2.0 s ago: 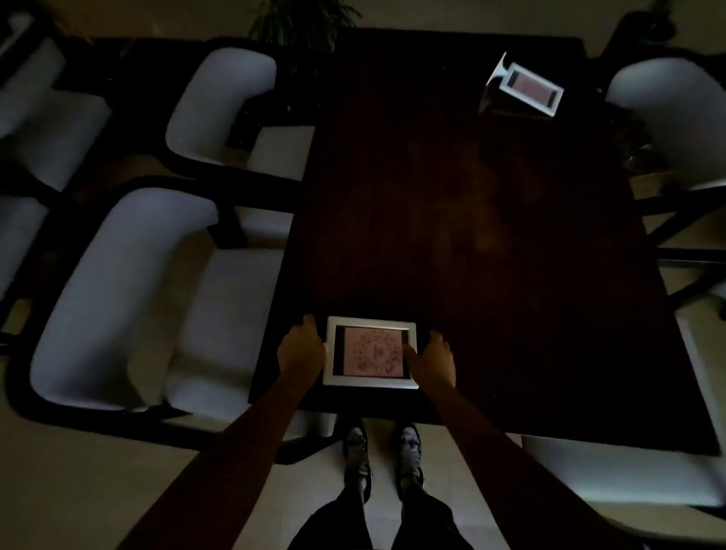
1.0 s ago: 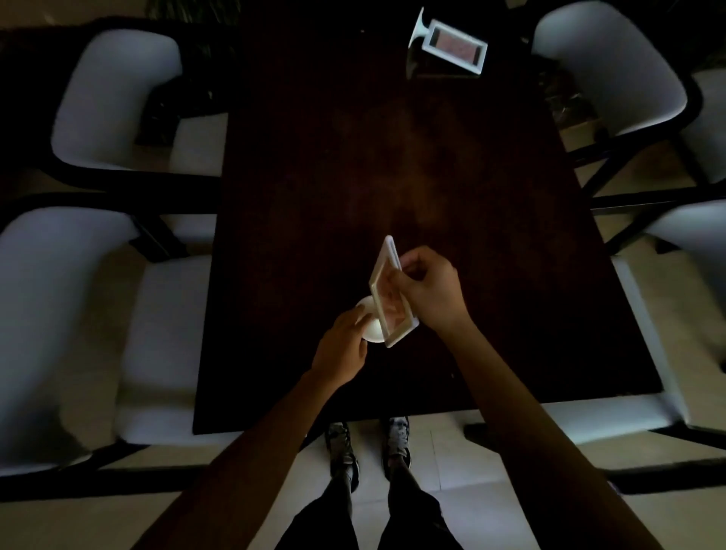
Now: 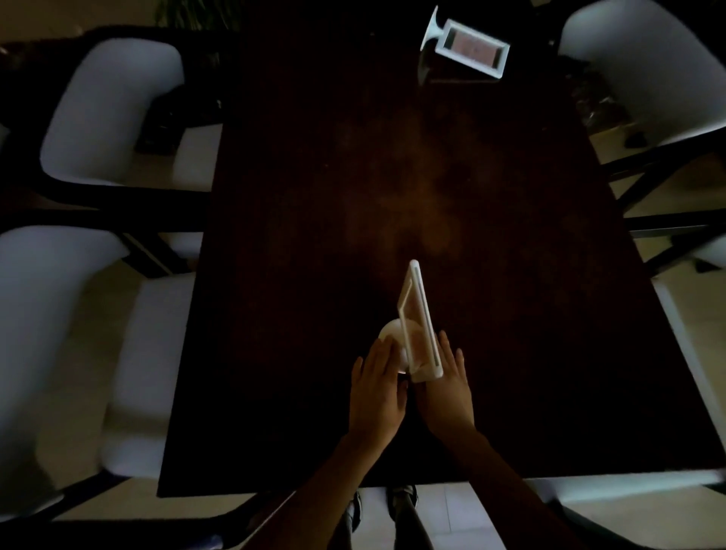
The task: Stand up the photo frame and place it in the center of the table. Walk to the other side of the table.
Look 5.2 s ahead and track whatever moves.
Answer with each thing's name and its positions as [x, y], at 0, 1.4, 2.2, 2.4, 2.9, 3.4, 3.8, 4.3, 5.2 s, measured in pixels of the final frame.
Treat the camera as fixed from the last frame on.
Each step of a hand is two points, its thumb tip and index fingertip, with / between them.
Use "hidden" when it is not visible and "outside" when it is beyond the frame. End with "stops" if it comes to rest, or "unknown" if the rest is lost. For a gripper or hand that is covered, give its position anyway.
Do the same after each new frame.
white photo frame with round base: [416, 324] [446, 307] [444, 312] stops
left hand: [408, 385]/[400, 346] [435, 368]/[426, 328] [416, 366]/[409, 330] [424, 417]/[425, 395] outside outside outside outside outside
right hand: [415, 370]/[422, 331] [439, 360]/[451, 325] [453, 363]/[477, 322] [492, 404]/[522, 366] outside outside outside outside outside

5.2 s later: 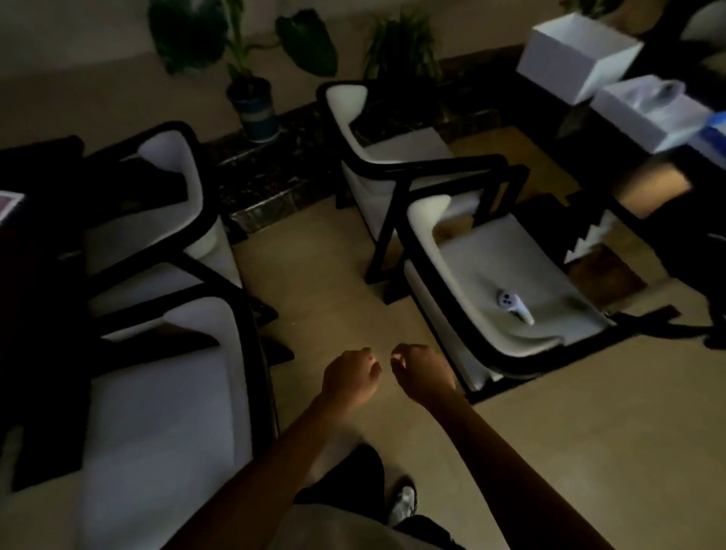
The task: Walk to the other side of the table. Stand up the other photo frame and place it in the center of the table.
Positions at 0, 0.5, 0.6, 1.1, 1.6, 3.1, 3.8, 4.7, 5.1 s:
white photo frame with round base: [8, 204] [8, 204] [8, 204] [8, 204] [8, 204] outside outside outside outside
left hand: [379, 360]/[373, 361] [336, 236]/[333, 242] [324, 216]/[323, 224] [262, 156]/[266, 167] [196, 103]/[201, 115] outside outside outside outside
right hand: [395, 353]/[394, 355] [350, 230]/[352, 243] [339, 212]/[340, 224] [271, 155]/[274, 162] [202, 103]/[205, 111] [14, 176]/outside outside outside outside

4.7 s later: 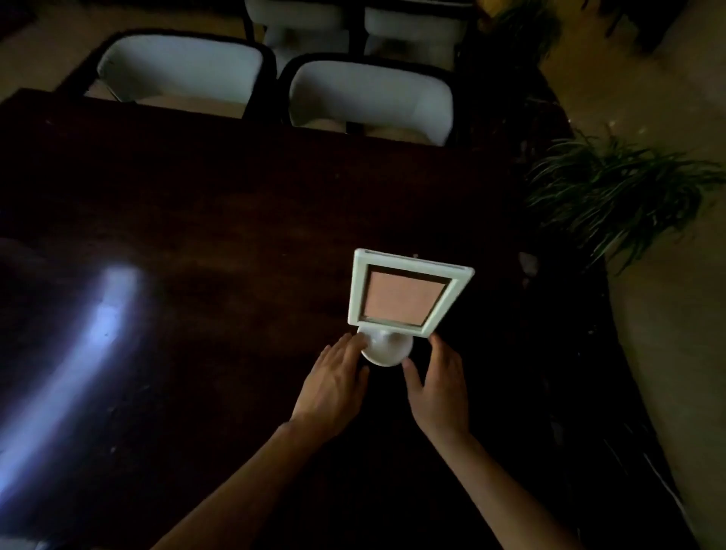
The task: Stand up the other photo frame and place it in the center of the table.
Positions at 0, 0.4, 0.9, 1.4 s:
white photo frame with round base: [403, 299] [405, 282] [417, 227] [414, 223]
left hand: [365, 367]/[367, 336] [383, 361]/[379, 323] [398, 304]/[393, 277] [402, 303]/[392, 271]
right hand: [405, 359]/[430, 333] [383, 358]/[402, 322] [398, 300]/[412, 271] [398, 300]/[410, 268]

